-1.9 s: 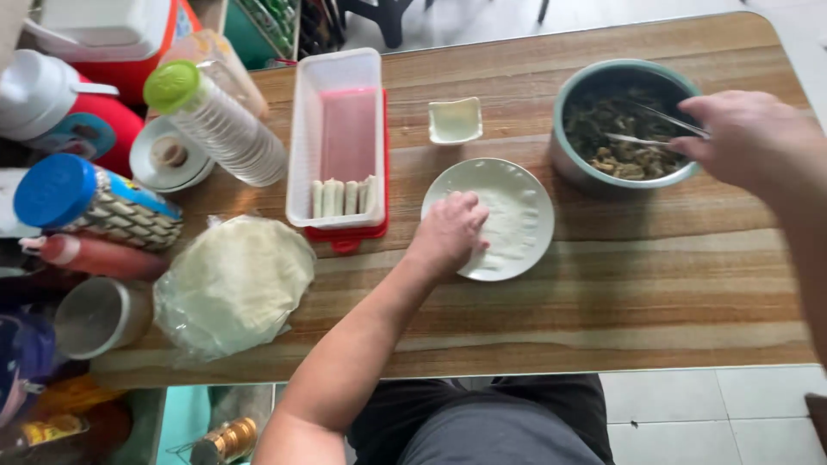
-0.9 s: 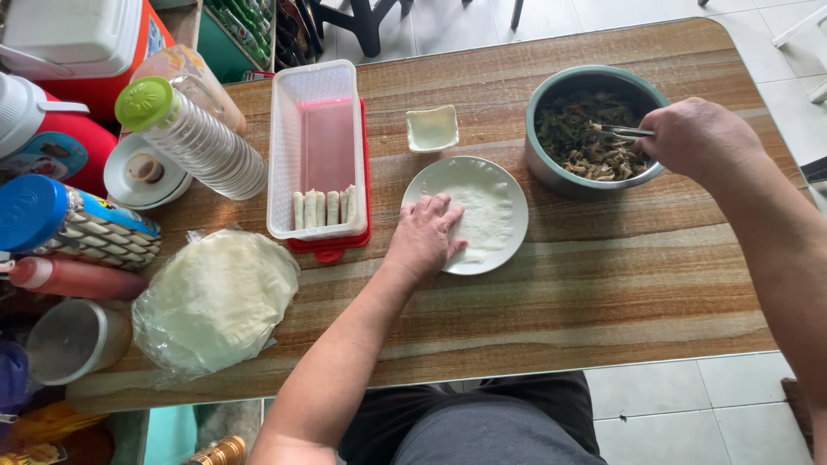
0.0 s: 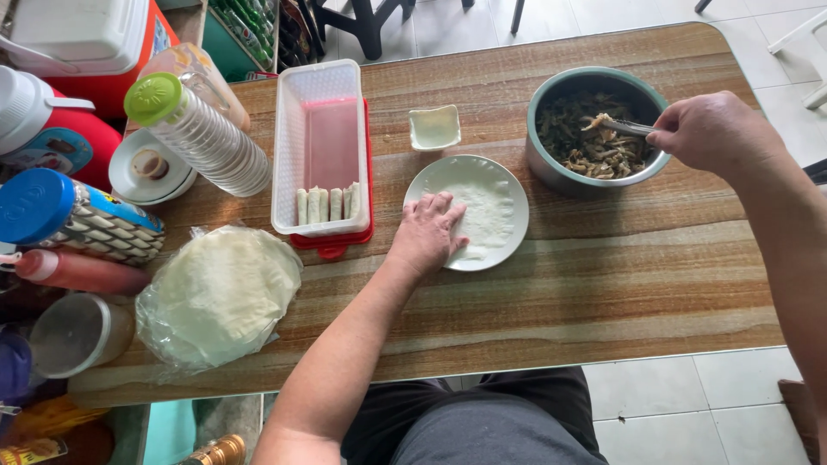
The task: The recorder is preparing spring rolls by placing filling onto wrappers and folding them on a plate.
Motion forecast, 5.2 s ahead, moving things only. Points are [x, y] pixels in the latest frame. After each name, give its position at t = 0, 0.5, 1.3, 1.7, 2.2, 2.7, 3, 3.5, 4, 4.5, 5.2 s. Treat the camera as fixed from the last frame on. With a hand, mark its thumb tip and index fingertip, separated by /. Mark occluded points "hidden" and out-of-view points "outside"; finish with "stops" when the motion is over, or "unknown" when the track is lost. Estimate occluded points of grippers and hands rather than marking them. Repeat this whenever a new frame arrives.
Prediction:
metal tongs: [633, 128] [628, 139] [631, 118] [501, 228] [495, 237] [557, 191] [602, 161] [511, 230] [511, 234] [570, 192] [649, 145]
portion of shredded brown filling: [597, 123] [593, 134] [584, 114] [467, 238] [462, 246] [472, 247] [479, 241] stops
left hand: [468, 239]/[463, 204] [467, 240]/[462, 204] [455, 228]/[457, 200] [440, 224]/[447, 200] [457, 247]/[458, 233] [466, 254]/[474, 227] [481, 250]/[475, 229] [469, 246]/[465, 234] [482, 250]/[475, 230] [482, 257]/[476, 240] [464, 253]/[460, 233]
right hand: [652, 136]/[658, 136] [641, 146]/[645, 141] [653, 133]/[656, 124] [522, 235]/[522, 226] [517, 242]/[519, 235] [578, 205]/[574, 191] [622, 173]/[620, 160] [541, 233]/[535, 224] [544, 236]/[536, 228] [590, 205]/[585, 192] [510, 232]/[508, 211]

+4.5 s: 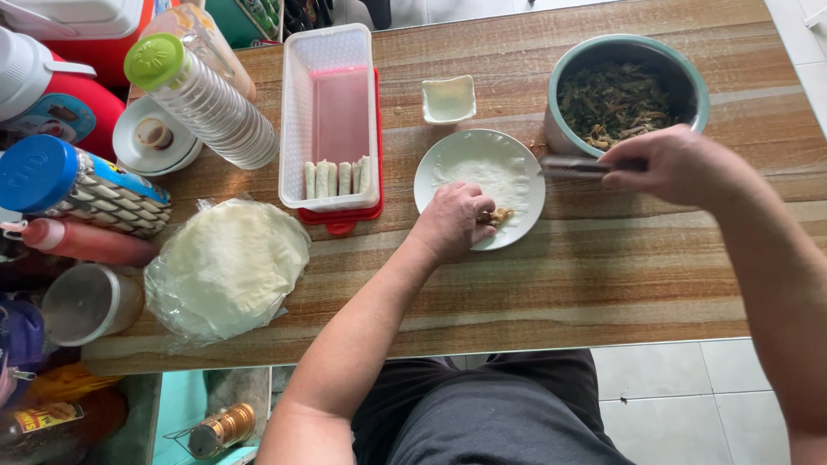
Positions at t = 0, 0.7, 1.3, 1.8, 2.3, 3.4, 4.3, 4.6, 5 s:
metal tongs: [588, 167] [675, 116] stops
round white plate: [479, 189] [479, 189] [477, 189] [502, 202] stops
thin white spring roll wrapper: [490, 189] [490, 189] [490, 189] [490, 189] [495, 187] [493, 199] [503, 203] [501, 210] [502, 218]
portion of shredded brown filling: [495, 217] [489, 216] [467, 203] stops
left hand: [493, 233]/[487, 216] [474, 229]/[470, 209] [458, 220]/[456, 188] [472, 170]/[488, 154] [459, 219]/[452, 214] [451, 188]/[450, 178] [479, 172]/[477, 173] [467, 179]/[468, 187] [453, 193]/[462, 195]
right hand: [608, 181]/[604, 167] [523, 208]/[521, 186] [525, 224]/[518, 203] [496, 268]/[488, 249] [480, 238]/[473, 232] [496, 174]/[490, 163] [510, 179]/[500, 156] [531, 180]/[524, 177] [547, 199]/[534, 193]

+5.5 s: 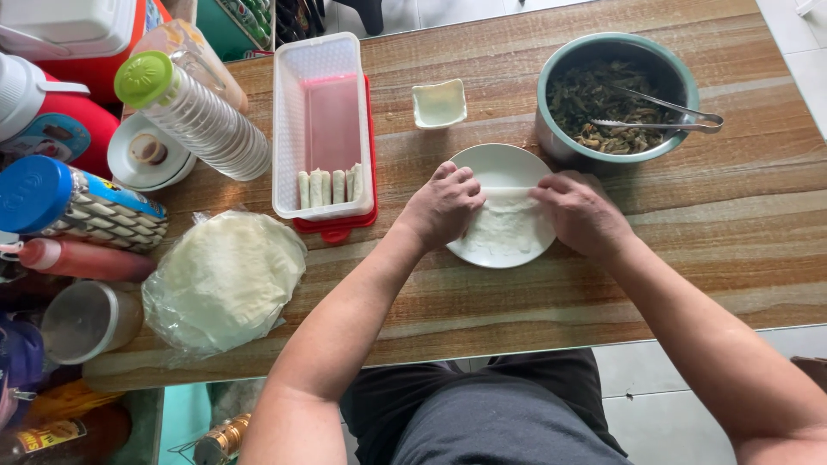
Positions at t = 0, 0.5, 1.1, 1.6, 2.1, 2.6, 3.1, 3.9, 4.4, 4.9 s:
round white plate: [499, 205] [489, 209] [476, 218] [480, 217] [486, 214] stops
thin white spring roll wrapper: [499, 221] [479, 217] [479, 217] [479, 217] [492, 203] [491, 204] [490, 202] [488, 210] [486, 211] [481, 213]
left hand: [466, 205]/[478, 196] [431, 201]/[438, 181] [441, 249]/[449, 240] [471, 177]/[475, 168] [488, 169]/[485, 172] [483, 174]/[478, 176] [475, 179]/[479, 175] [458, 198]/[465, 195] [454, 201]/[462, 198] [445, 206]/[451, 205]
right hand: [550, 201]/[537, 191] [544, 191]/[540, 178] [427, 185]/[416, 195] [525, 168]/[521, 167] [521, 177]/[513, 168] [511, 179]/[510, 177] [514, 185]/[512, 179] [522, 201]/[509, 197] [525, 202]/[509, 202] [506, 208]/[501, 196]

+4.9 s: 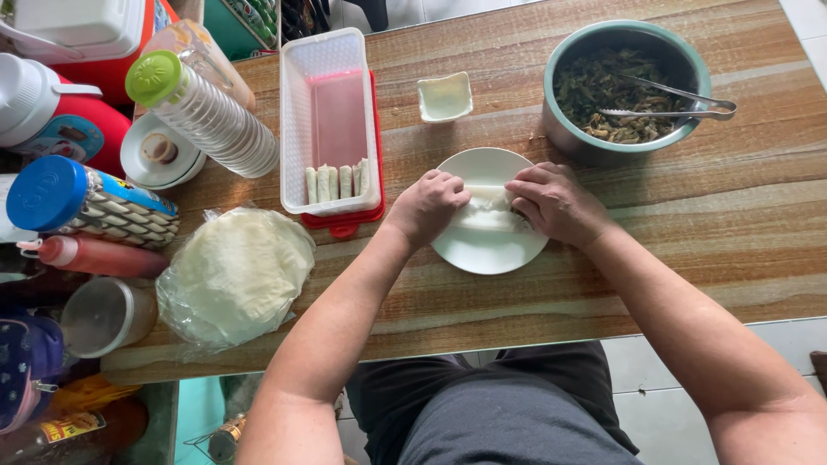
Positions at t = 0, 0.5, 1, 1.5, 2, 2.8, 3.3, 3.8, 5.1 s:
portion of shredded brown filling: [520, 202] [520, 202] [520, 202] [520, 202] [520, 202] [520, 202] [520, 202] [520, 202] [499, 236]
left hand: [451, 202]/[457, 200] [498, 214]/[482, 184] [508, 216]/[515, 197] [495, 206]/[502, 180] [476, 215]/[476, 197] [483, 221]/[483, 195] [498, 217]/[498, 182] [500, 217]/[496, 184] [472, 243]/[484, 234]
right hand: [513, 203]/[508, 190] [512, 209]/[507, 195] [525, 237]/[513, 224] [521, 215]/[514, 201] [520, 214]/[513, 206] [514, 224]/[507, 201] [511, 219]/[505, 198] [507, 212]/[499, 178] [518, 236]/[509, 228]

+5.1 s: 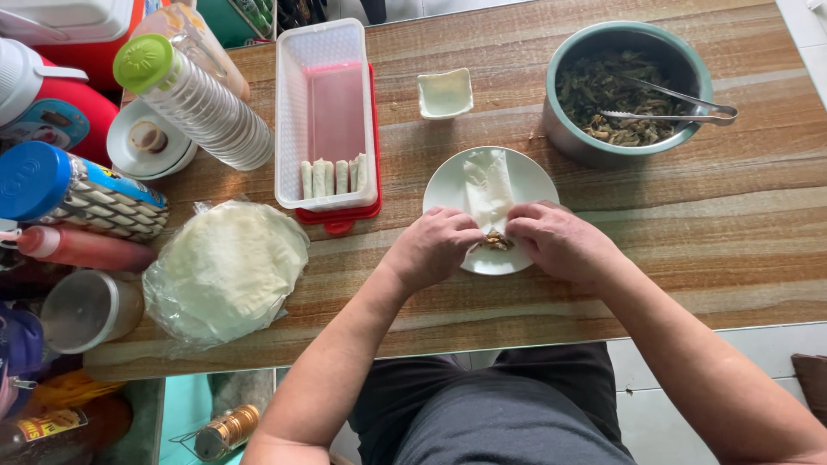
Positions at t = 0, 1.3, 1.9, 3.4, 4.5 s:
left hand: [469, 247]/[481, 237] [479, 233]/[475, 232] [490, 238]/[483, 238] [481, 216]/[478, 225] [476, 220]/[479, 218]
right hand: [515, 240]/[507, 232] [498, 252]/[507, 240] [501, 259]/[504, 238] [506, 224]/[501, 220] [504, 223]/[501, 225]

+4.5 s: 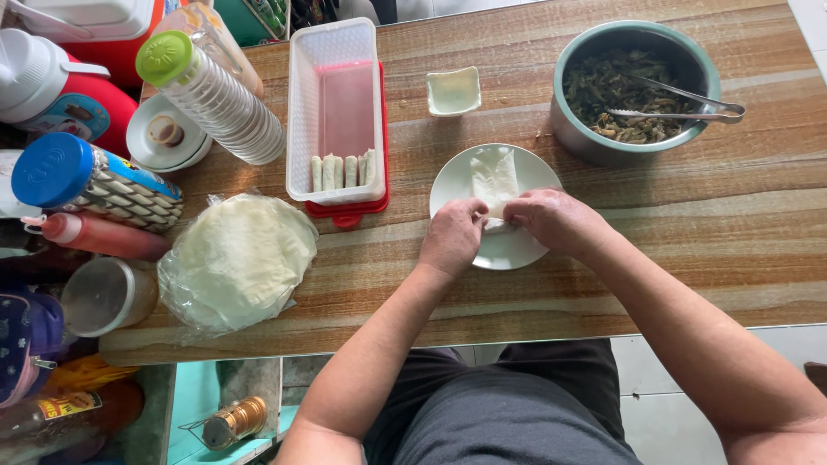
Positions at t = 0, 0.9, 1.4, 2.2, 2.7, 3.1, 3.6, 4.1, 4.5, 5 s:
left hand: [484, 215]/[487, 213] [497, 228]/[496, 225] [501, 231]/[501, 227] [500, 229]/[502, 224] [501, 221]/[509, 223] [507, 217]/[511, 215] [501, 227]/[508, 220] [508, 208]/[510, 210] [504, 214]/[504, 209] [505, 207]/[499, 207]
right hand: [512, 218]/[509, 221] [517, 216]/[510, 220] [511, 216]/[512, 215] [520, 227]/[517, 223] [520, 202]/[515, 200] [518, 204]/[515, 202] stops

